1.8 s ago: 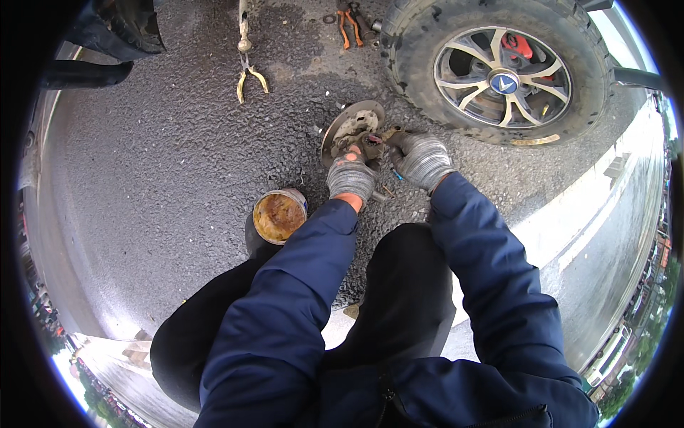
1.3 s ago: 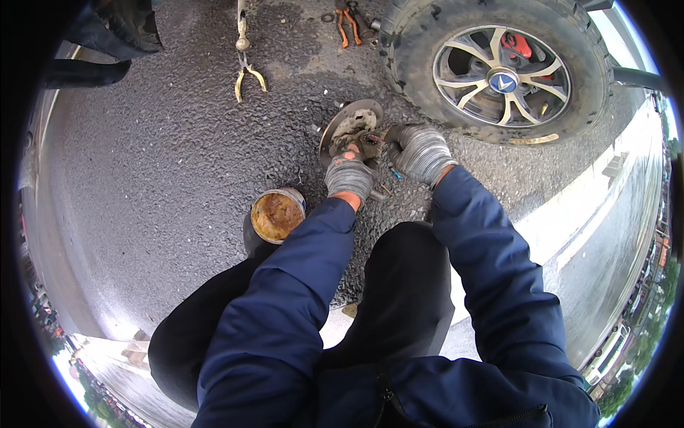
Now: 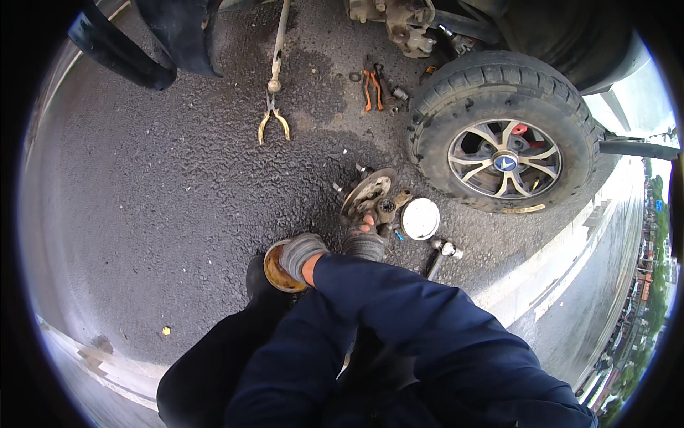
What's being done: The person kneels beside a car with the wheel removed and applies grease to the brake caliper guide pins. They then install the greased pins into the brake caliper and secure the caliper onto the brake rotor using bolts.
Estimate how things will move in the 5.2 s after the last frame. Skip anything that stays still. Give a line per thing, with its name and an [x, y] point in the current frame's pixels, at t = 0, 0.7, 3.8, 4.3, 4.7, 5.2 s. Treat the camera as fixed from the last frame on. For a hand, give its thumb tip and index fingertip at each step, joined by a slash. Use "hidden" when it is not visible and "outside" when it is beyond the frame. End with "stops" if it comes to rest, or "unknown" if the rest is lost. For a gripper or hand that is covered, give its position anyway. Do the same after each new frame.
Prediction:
left hand: [381, 233]/[366, 225] [388, 227]/[370, 218] [368, 70]/[370, 70] [398, 138]/[398, 135] [410, 162]/[406, 164] [375, 232]/[367, 216]
right hand: [295, 265]/[296, 261] [400, 159]/[401, 152] unknown

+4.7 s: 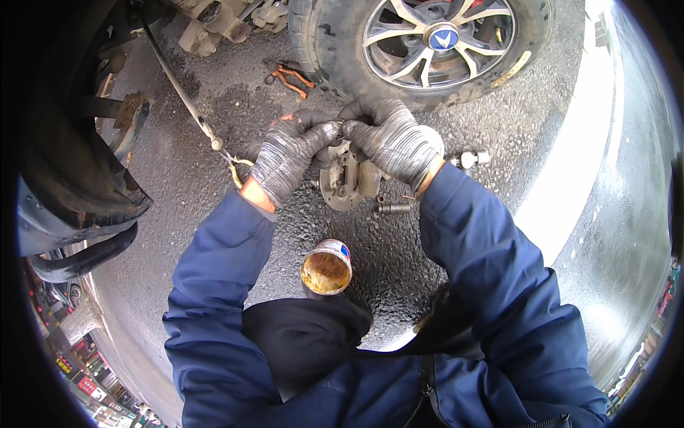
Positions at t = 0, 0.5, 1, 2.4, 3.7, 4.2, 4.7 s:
brake rotor and hub assembly: [345, 177] [350, 163] [350, 168] [357, 167] stops
ball-peen hammer: [468, 162] [468, 162] [468, 162] [463, 187] [343, 137] [348, 157] [354, 153]
left hand: [331, 126]/[333, 128] [371, 199]/[357, 188] [379, 211]/[360, 193] [381, 208]/[363, 189] [387, 208]/[372, 185] stops
right hand: [350, 130]/[345, 124] [383, 154]/[378, 150] [375, 171]/[369, 164] [446, 164]/[456, 161] [373, 159]/[369, 143] [371, 168]/[371, 157] [378, 171]/[378, 157]

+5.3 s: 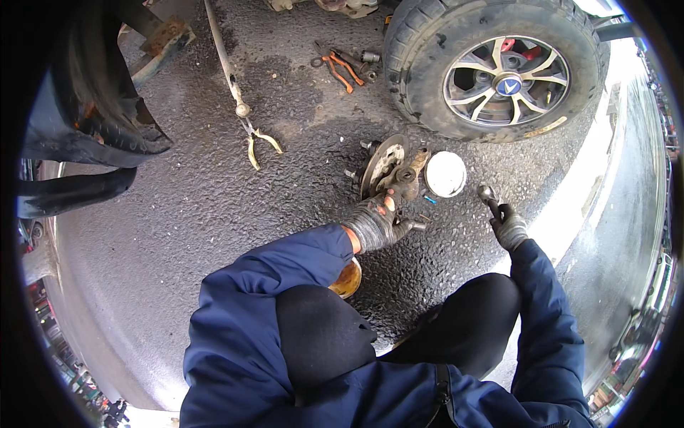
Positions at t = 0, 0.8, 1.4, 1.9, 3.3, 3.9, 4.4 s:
open grease tub: [347, 278] [347, 278] [347, 278] [347, 278] [306, 246] [212, 236] [213, 236]
ball-peen hammer: [492, 203] [490, 221] stops
car wheel with tire: [498, 71] [510, 82] [562, 127] [556, 114] [566, 108] stops
left hand: [406, 224]/[397, 188] [402, 219]/[381, 184] [377, 219]/[380, 181] [362, 221]/[364, 182] [280, 255]/[279, 249] [208, 257]/[209, 256] [229, 223]/[223, 218]
right hand: [492, 222]/[498, 211] [523, 3]/outside [641, 155]/[641, 144] [635, 123]/[633, 118] [512, 152]/[514, 140] [467, 193]/[466, 187] [464, 199]/[462, 189]

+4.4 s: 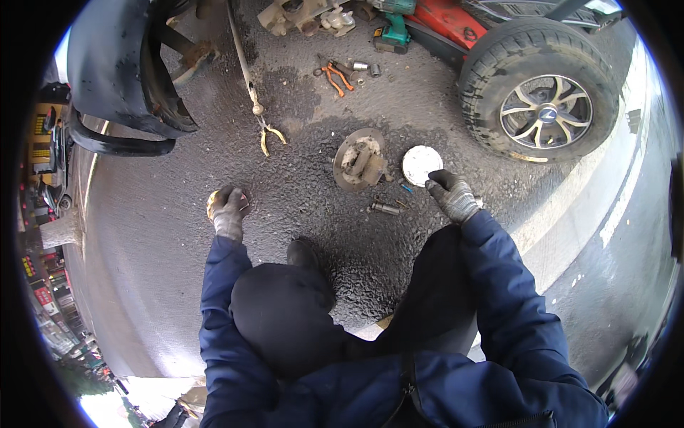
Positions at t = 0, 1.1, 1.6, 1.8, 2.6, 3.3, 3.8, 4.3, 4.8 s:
brake rotor and hub assembly: [361, 160] [363, 161] [364, 160] [365, 158] [349, 161] [304, 120] [298, 96] [269, 76] [276, 92]
left hand: [237, 191]/[235, 188] [360, 167]/[337, 147] [361, 164]/[340, 144] [362, 163]/[341, 140] [330, 156]/[328, 138] [273, 115]/[310, 100] [269, 83]/[297, 80] [219, 64]/[252, 67] [234, 103]/[262, 98]
right hand: [428, 185]/[430, 178] [389, 198]/[392, 186] [372, 181]/[384, 168] [362, 175]/[384, 164] [359, 173]/[373, 156] [325, 142]/[329, 98] [327, 109]/[327, 75] [301, 62]/[301, 58] [286, 64]/[285, 73]

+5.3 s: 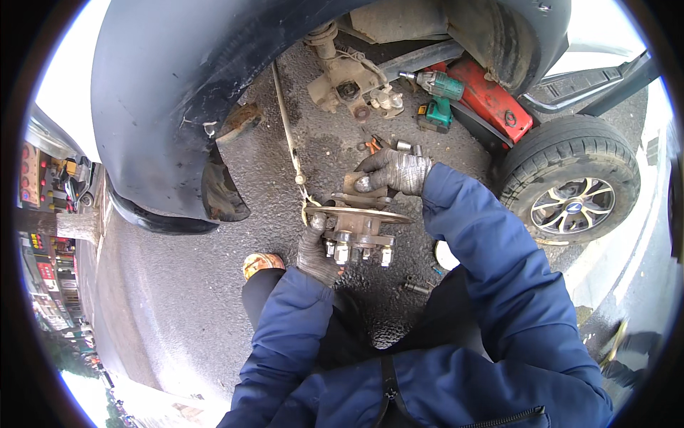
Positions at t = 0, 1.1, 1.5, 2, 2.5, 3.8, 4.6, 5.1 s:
brake rotor and hub assembly: [357, 217] [363, 252] [323, 270] [317, 281] [328, 260] [313, 172] [291, 192] [291, 191]
left hand: [318, 218]/[346, 205] [354, 240]/[375, 235] [300, 304]/[324, 294] [290, 321]/[312, 308] [307, 254]/[330, 240] [258, 171]/[293, 155] [282, 186]/[309, 179] [281, 177]/[311, 167]
right hand: [357, 187]/[358, 180] [395, 185]/[392, 188] [365, 160]/[364, 156] [359, 152]/[360, 150] [374, 154]/[373, 155] [347, 132]/[352, 131] [341, 142]/[342, 132] [330, 151]/[331, 121]

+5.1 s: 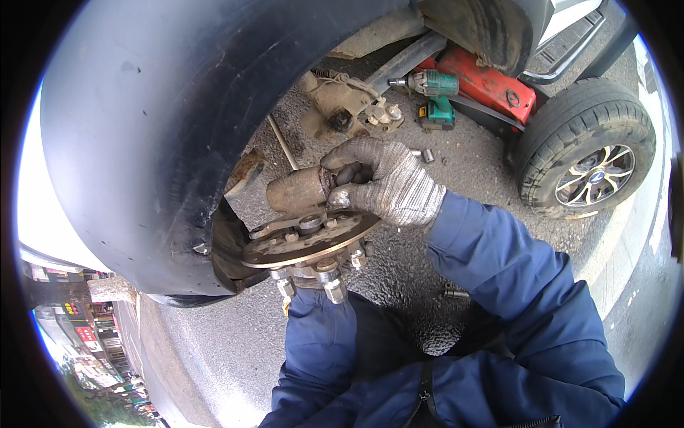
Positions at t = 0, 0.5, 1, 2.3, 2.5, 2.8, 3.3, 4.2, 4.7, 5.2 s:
brake rotor and hub assembly: [310, 235] [315, 232] [320, 228] [364, 172] [364, 168] [366, 167] [372, 165] [357, 157] stops
left hand: [296, 224]/[324, 206] [296, 221]/[322, 205] [291, 230]/[314, 219] [359, 179]/[331, 167] [358, 175]/[336, 165] [360, 175]/[340, 167] [367, 172]/[348, 165] [350, 162]/[329, 155] [355, 160]/[342, 154] [324, 163]/[319, 159]
right hand: [335, 201]/[328, 167] [345, 195]/[336, 171] [356, 196]/[334, 178] [372, 146]/[370, 145] [375, 143]/[372, 142] [377, 143]/[372, 141] [378, 139]/[374, 139] [372, 132]/[367, 139] [367, 159]/[369, 133] [372, 152]/[367, 135]

